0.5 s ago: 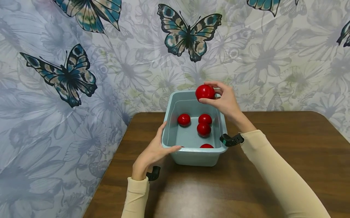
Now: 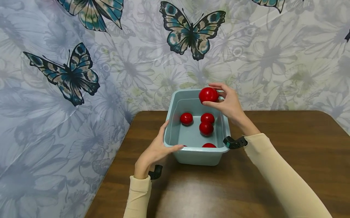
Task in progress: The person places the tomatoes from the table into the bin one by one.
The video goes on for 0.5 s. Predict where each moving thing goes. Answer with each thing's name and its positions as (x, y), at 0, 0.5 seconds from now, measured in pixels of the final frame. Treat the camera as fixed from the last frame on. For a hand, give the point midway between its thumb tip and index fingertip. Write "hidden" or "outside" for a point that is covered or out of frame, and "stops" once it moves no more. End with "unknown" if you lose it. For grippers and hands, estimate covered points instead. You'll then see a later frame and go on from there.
red tomato: (208, 96) (205, 120)

